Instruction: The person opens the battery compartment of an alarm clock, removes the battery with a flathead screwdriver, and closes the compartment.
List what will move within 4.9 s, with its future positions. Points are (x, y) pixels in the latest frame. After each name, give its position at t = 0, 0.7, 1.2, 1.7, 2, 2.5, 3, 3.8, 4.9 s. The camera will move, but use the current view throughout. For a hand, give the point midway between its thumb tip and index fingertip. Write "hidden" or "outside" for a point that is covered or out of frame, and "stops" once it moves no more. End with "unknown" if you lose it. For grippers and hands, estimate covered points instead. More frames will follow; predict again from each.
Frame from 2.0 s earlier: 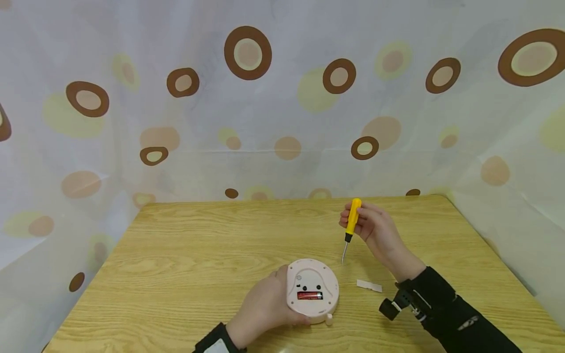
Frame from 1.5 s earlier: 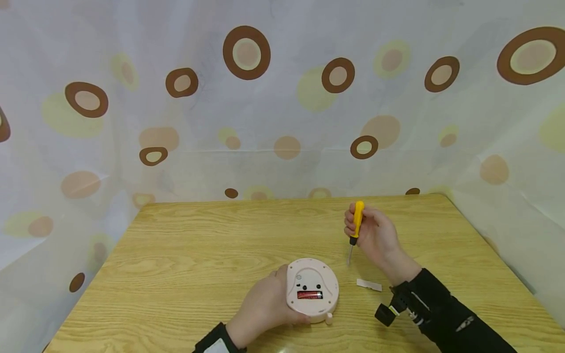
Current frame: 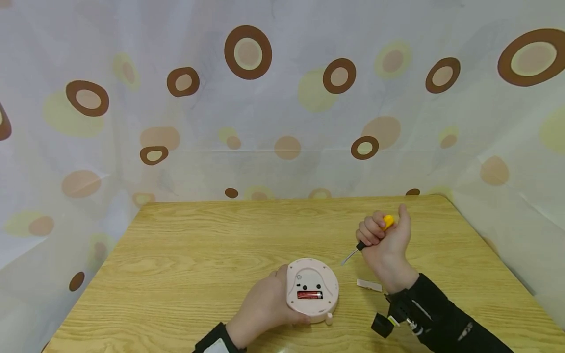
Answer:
yellow-handled flathead screwdriver: (369, 238) (370, 239) (368, 242) (357, 249) (352, 254) (344, 260) (339, 265) (326, 271) (344, 271)
right hand: (396, 214) (389, 217) (386, 220) (373, 224) (367, 227) (359, 231) (353, 235) (327, 249) (358, 249)

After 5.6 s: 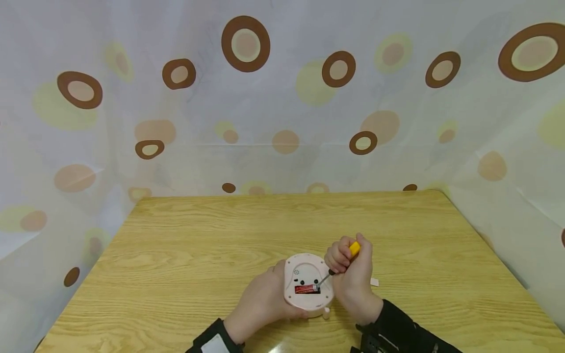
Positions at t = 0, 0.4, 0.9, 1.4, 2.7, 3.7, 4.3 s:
yellow-handled flathead screwdriver: (340, 265) (338, 263) (339, 265) (340, 267) (344, 266) (368, 256) (391, 250)
right hand: (355, 242) (355, 241) (355, 243) (354, 246) (357, 244) (376, 234) (396, 228)

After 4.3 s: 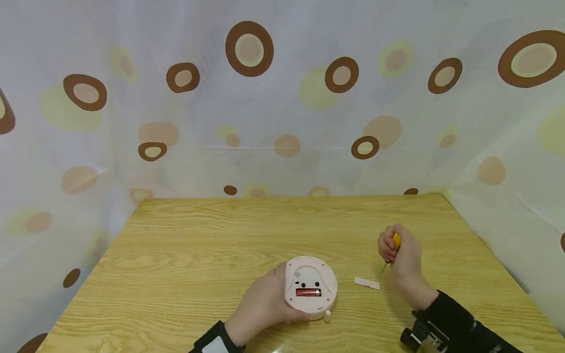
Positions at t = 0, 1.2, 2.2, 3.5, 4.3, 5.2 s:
yellow-handled flathead screwdriver: (392, 253) (405, 261) (404, 255) (400, 265) stops
right hand: (397, 231) (404, 231) (397, 230) (397, 243) (399, 253) (400, 255)

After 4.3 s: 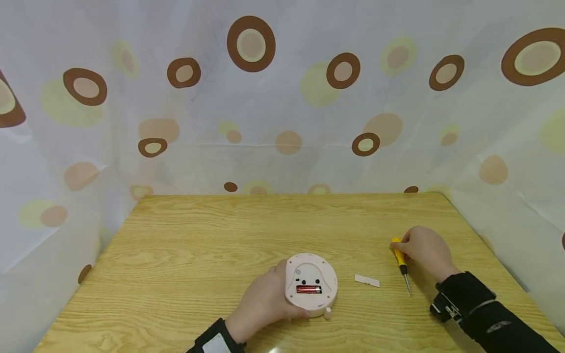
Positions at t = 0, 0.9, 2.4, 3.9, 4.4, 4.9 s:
right hand: (399, 251) (400, 253) (399, 253) (362, 257) (348, 270) (343, 273)

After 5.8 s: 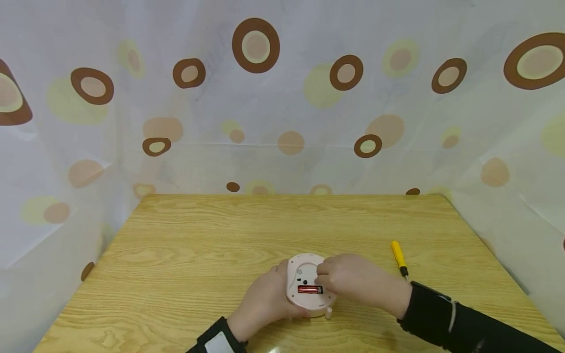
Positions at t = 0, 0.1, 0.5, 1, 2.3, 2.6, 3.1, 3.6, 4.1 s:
right hand: (330, 283) (330, 283) (326, 285) (324, 290) (320, 283) (320, 282) (317, 287) (313, 292) (314, 291)

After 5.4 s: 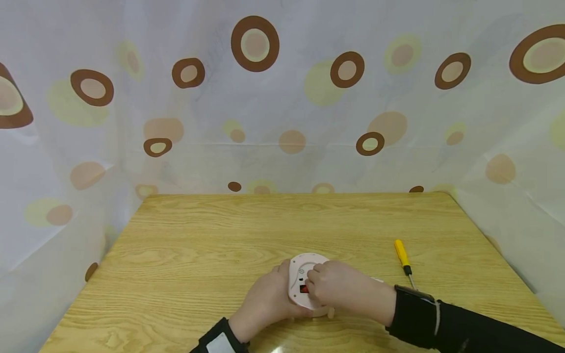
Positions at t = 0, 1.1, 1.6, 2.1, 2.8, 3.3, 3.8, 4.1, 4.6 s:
red AA battery: (306, 288) (335, 273) (354, 263) (369, 259) (374, 257) (378, 261) (380, 262) hidden hidden
right hand: (329, 296) (349, 267) (369, 263) (384, 259) (386, 261) (390, 263) (388, 265) (390, 266) (394, 265)

